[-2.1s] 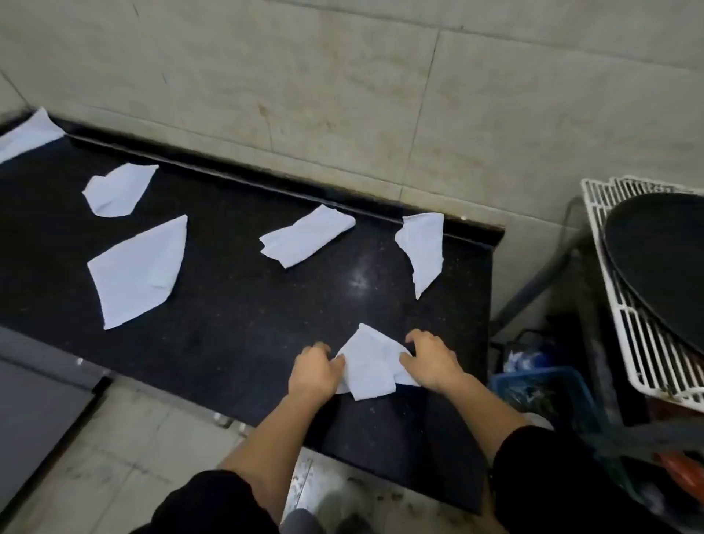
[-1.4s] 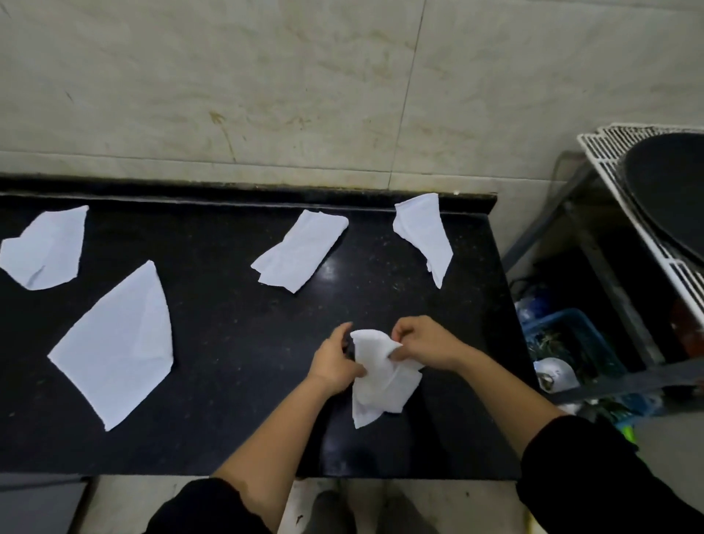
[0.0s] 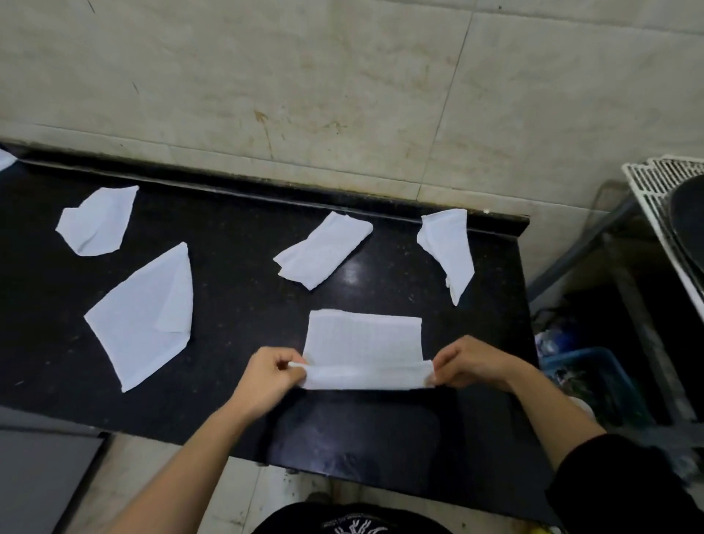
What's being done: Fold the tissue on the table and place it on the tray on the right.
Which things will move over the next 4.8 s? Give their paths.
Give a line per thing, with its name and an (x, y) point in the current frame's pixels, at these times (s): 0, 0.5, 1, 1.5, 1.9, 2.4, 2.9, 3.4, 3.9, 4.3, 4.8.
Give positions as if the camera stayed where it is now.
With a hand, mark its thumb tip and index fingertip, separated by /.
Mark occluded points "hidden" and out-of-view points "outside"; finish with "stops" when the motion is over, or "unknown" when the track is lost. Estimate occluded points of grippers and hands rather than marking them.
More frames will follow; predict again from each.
white tissue: (364, 351) (362, 367) (362, 363) (362, 360) (362, 360) (362, 358) (337, 358) (336, 358) (340, 359) (335, 346) (385, 298)
left hand: (301, 375)/(307, 380) (308, 365)/(310, 367) (307, 336)/(303, 322) (317, 357)/(304, 361) (313, 369)/(307, 369) (313, 369)/(307, 366) (301, 365)/(307, 362) (295, 351)/(305, 362) (306, 368)/(299, 363) (309, 371)/(303, 361) (363, 294)/(371, 288)
right hand: (433, 386)/(432, 382) (420, 370)/(425, 371) (415, 338)/(417, 341) (405, 346)/(425, 346) (402, 362)/(420, 363) (410, 348)/(417, 350) (332, 346)/(336, 343) (319, 351)/(310, 353) (349, 344)/(356, 357) (336, 327)/(339, 325) (392, 275)/(400, 273)

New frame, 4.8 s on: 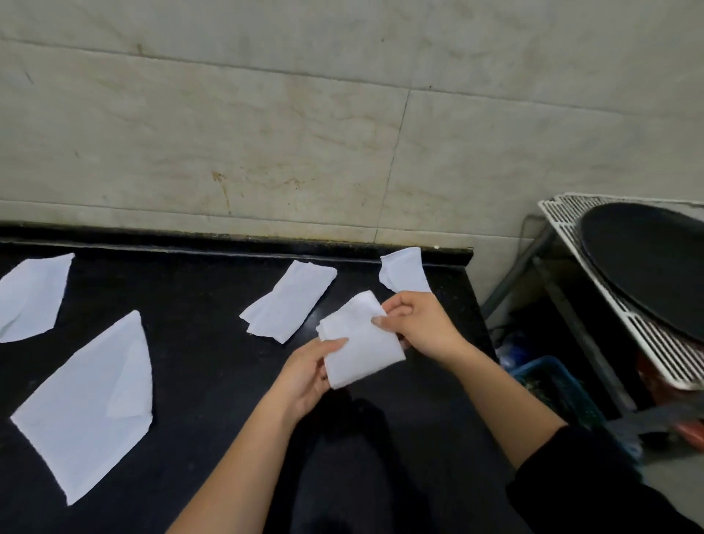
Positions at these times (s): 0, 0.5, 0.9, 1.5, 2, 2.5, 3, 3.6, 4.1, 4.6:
white tissue: (361, 340) (556, 240) (656, 257) (645, 286) (651, 287) (632, 277) stops
white tissue: (405, 272) (405, 272) (405, 272) (405, 272) (405, 272) (405, 272) (405, 272) (409, 279) (413, 300) (382, 349)
left hand: (346, 342)/(351, 334) (556, 244)/(549, 230) (667, 256)/(651, 242) (653, 279)/(646, 242) (663, 281)/(644, 262) (448, 274)/(443, 271) (394, 305)/(388, 291) (408, 295)/(410, 291) (403, 293)/(397, 301) (392, 310)/(373, 330)
right hand: (373, 319)/(380, 316) (608, 226)/(614, 219) outside/(699, 248) (697, 286)/(689, 279) (693, 272)/(701, 265) (512, 244)/(516, 247) (424, 307)/(430, 302) (424, 306)/(425, 305) (435, 298)/(431, 294) (429, 300)/(425, 301)

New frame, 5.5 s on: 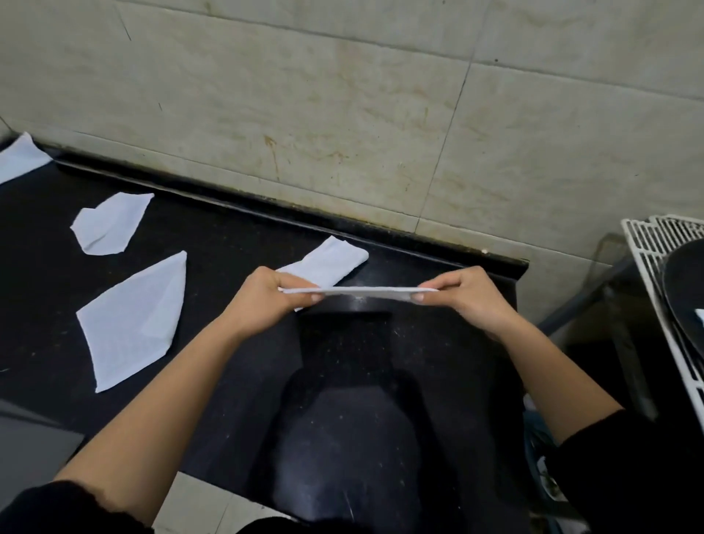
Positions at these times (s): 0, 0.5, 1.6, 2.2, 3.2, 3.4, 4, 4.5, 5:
white tissue: (361, 293) (348, 377) (346, 359) (345, 356) (346, 359) (346, 359) (333, 357) (314, 357) (311, 358)
left hand: (319, 298)/(323, 293) (312, 415)/(290, 418) (297, 333)/(287, 353) (298, 345)/(275, 348) (294, 380)/(291, 356) (294, 381)/(292, 356) (289, 376)/(293, 357) (290, 379)/(291, 358) (287, 359)/(287, 359)
right hand: (414, 296)/(414, 290) (407, 420)/(416, 418) (394, 332)/(397, 341) (391, 355)/(406, 367) (399, 362)/(406, 371) (396, 362)/(402, 367) (366, 345)/(371, 342) (296, 366)/(302, 361) (305, 360)/(299, 356)

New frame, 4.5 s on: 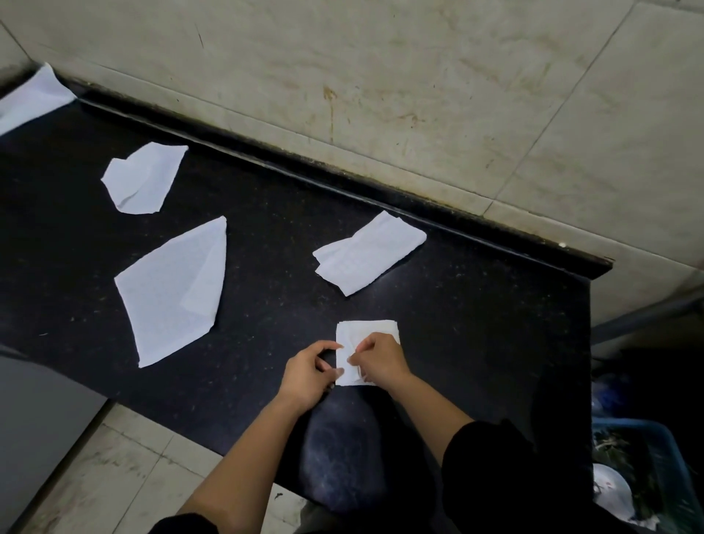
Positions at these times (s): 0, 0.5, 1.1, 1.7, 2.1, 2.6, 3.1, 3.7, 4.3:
white tissue: (366, 350) (363, 351) (366, 354) (363, 354) (379, 333) (601, 306) outside outside outside
left hand: (341, 372)/(343, 350) (340, 352)/(339, 350) (348, 354)/(339, 360) (343, 359)/(330, 355) (364, 317)/(371, 341) (560, 295)/(555, 280) outside outside outside
right hand: (349, 359)/(357, 356) (360, 355)/(352, 349) (398, 352)/(394, 346) (384, 349)/(391, 346) (393, 320)/(392, 314) (654, 309)/(646, 297) outside outside outside

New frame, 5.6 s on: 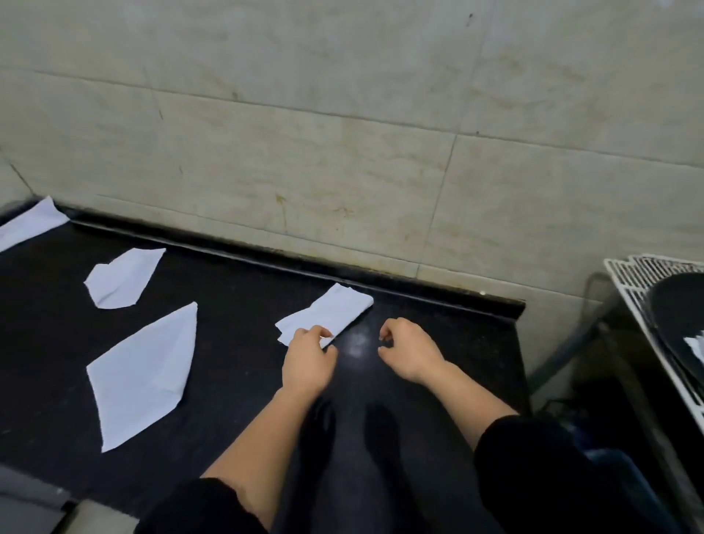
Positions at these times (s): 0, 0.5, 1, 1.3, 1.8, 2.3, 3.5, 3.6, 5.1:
white tissue: (326, 314) (326, 314) (324, 312) (323, 310) (308, 324) (303, 317) (310, 384) stops
left hand: (329, 345)/(327, 334) (261, 341)/(264, 332) (288, 332)/(294, 329) (292, 314)/(299, 309) (262, 288)/(262, 292) (245, 271)/(244, 268) (256, 378)/(250, 370) (254, 373)/(243, 365) (260, 394)/(248, 377)
right hand: (381, 346)/(381, 336) (301, 348)/(310, 339) (300, 333)/(305, 336) (320, 326)/(326, 319) (326, 331)/(327, 333) (341, 287)/(350, 289) (357, 371)/(362, 378) (356, 364)/(361, 371) (355, 393)/(364, 398)

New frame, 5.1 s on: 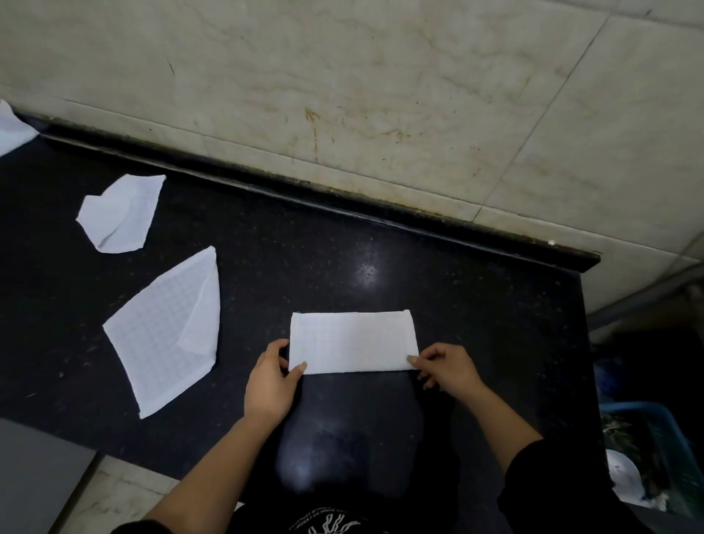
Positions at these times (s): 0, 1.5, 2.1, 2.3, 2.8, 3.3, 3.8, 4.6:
white tissue: (353, 342) (325, 340) (316, 340) (315, 340) (318, 343) (317, 344) (323, 329) (656, 299)
left hand: (304, 360)/(288, 338) (297, 358)/(300, 335) (286, 346)/(296, 337) (280, 341)/(293, 338) (298, 353)/(291, 338) (296, 354)/(284, 336) (298, 326)/(303, 337) (628, 284)/(620, 285)
right hand: (410, 361)/(419, 366) (329, 335)/(336, 338) (298, 347)/(302, 349) (297, 349)/(296, 352) (346, 337)/(343, 329) (335, 331)/(343, 334) (331, 310)/(330, 312) outside/(700, 294)

